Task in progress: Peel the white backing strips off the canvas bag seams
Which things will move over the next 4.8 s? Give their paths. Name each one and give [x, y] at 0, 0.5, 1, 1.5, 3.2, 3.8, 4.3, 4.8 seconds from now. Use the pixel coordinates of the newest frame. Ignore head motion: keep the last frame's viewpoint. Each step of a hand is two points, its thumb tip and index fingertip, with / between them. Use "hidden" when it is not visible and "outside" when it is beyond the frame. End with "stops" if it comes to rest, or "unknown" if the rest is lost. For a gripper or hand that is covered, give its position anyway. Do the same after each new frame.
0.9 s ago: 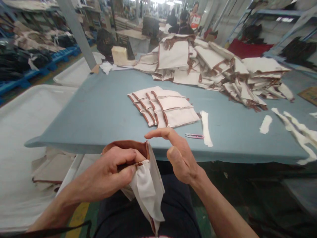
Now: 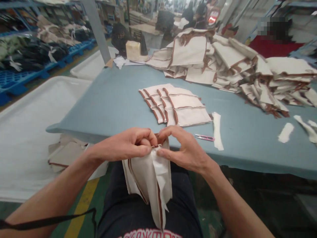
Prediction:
cream canvas bag with brown lining: [146, 175] [153, 171] [149, 170] [147, 168] [167, 179] [155, 169] [158, 173] [164, 176]
white backing strip: [161, 175] [164, 170] [178, 187] [195, 204] [181, 154] [186, 153] [189, 153] [192, 154]
left hand: [150, 153]/[154, 150] [155, 159]/[160, 160] [156, 172]/[155, 173] [159, 163]/[154, 168] [169, 166]/[160, 180] [183, 179]/[178, 201] [210, 204]/[202, 209] [192, 190]/[183, 202]
right hand: [159, 149]/[163, 145] [156, 160]/[165, 168] [162, 170]/[167, 187] [200, 160]/[216, 180] [173, 154]/[187, 172] [182, 155]/[186, 170] unknown

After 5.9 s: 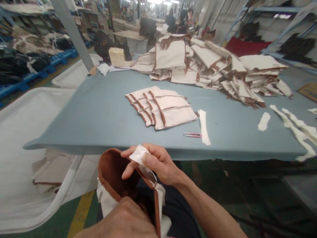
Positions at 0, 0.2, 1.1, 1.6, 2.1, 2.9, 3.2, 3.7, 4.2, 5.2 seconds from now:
cream canvas bag with brown lining: [133, 193] [135, 189] [164, 190] [165, 190] [167, 187] [159, 190] [158, 191] [158, 192] [154, 189] [155, 177]
white backing strip: [141, 157] [148, 144] [162, 136] [157, 144] [168, 140] [165, 171] [165, 170] [166, 165] [166, 166] [169, 159]
right hand: [140, 156]/[127, 165] [149, 145]/[154, 157] [160, 136]/[166, 153] [155, 144]/[161, 156] [166, 139]/[166, 151] [156, 175]/[160, 172] [152, 183]/[161, 175] [159, 177]/[167, 179] [160, 174]/[168, 178] [165, 167]/[169, 168]

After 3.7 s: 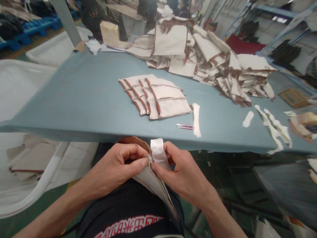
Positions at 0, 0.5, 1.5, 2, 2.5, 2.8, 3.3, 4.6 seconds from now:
cream canvas bag with brown lining: [150, 177] [145, 174] [147, 164] [149, 162] [147, 161] [146, 160] [146, 161] [148, 160]
white backing strip: [159, 152] [158, 153] [162, 147] [157, 142] [160, 144] [157, 148] [159, 141] [162, 140]
left hand: [149, 162]/[151, 169] [145, 162]/[148, 168] [149, 152]/[151, 159] [149, 148]/[153, 147] [149, 153]/[149, 159] [150, 154]/[150, 160] [147, 152]/[147, 157] [149, 150]/[149, 156]
right hand: [151, 163]/[159, 165] [152, 161]/[160, 164] [157, 155]/[161, 156] [157, 150]/[156, 148] [157, 151]/[159, 152] [157, 155]/[156, 155] [151, 147]/[156, 149] [154, 148]/[160, 146]

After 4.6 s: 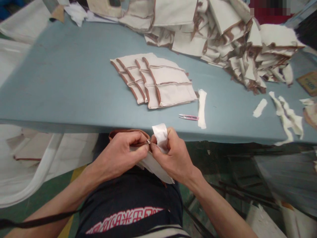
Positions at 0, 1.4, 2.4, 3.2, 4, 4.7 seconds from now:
cream canvas bag with brown lining: [145, 159] [144, 162] [141, 169] [141, 175] [127, 168] [125, 168]
white backing strip: [160, 136] [161, 136] [159, 135] [158, 141] [149, 149] [149, 150]
left hand: [146, 147]/[146, 154] [144, 151]/[143, 160] [139, 148]/[142, 159] [140, 158]/[139, 170] [132, 151]/[131, 164] [127, 162]/[137, 166]
right hand: [152, 144]/[159, 142] [150, 146]/[156, 143] [148, 145]/[156, 144] [146, 156]/[151, 152] [137, 156]/[143, 153] [131, 163]/[142, 157]

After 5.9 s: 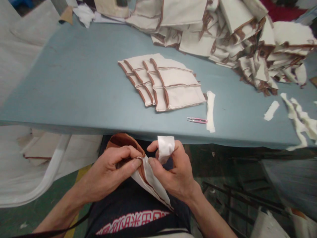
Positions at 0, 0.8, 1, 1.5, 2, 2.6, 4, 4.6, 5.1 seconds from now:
cream canvas bag with brown lining: [141, 171] [141, 175] [140, 178] [140, 179] [140, 175] [132, 172] [134, 164] stops
white backing strip: [165, 147] [147, 152] [144, 155] [146, 150] [151, 140] [157, 157] [151, 160] [147, 162] [147, 160]
left hand: [139, 160]/[142, 169] [138, 163]/[139, 177] [141, 168]/[139, 179] [135, 173]/[128, 182] [137, 161]/[131, 175] [144, 161]/[140, 174] [147, 152]/[136, 173] [145, 156]/[133, 173] [145, 155]/[131, 170]
right hand: [150, 159]/[152, 149] [152, 160]/[150, 166] [150, 164]/[149, 169] [144, 164]/[153, 158] [144, 155]/[151, 150] [141, 165]/[151, 164] [151, 157]/[167, 172] [148, 161]/[164, 172] [147, 159]/[159, 171]

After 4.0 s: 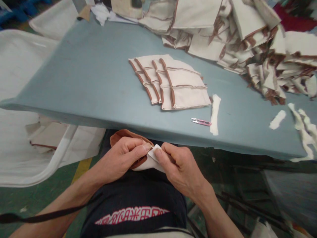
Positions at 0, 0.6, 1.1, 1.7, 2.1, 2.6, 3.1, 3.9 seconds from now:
left hand: [153, 145]/[140, 163] [150, 148]/[137, 163] [150, 147]/[135, 160] [149, 145]/[136, 160] [151, 144]/[140, 161] [143, 151]/[145, 157] [142, 154]/[151, 156] [146, 155]/[145, 161]
right hand: [156, 150]/[169, 165] [152, 154]/[167, 165] [151, 152]/[162, 165] [151, 150]/[161, 161] [151, 148]/[166, 159] [148, 149]/[157, 159] [150, 151]/[163, 161] [145, 155]/[152, 162]

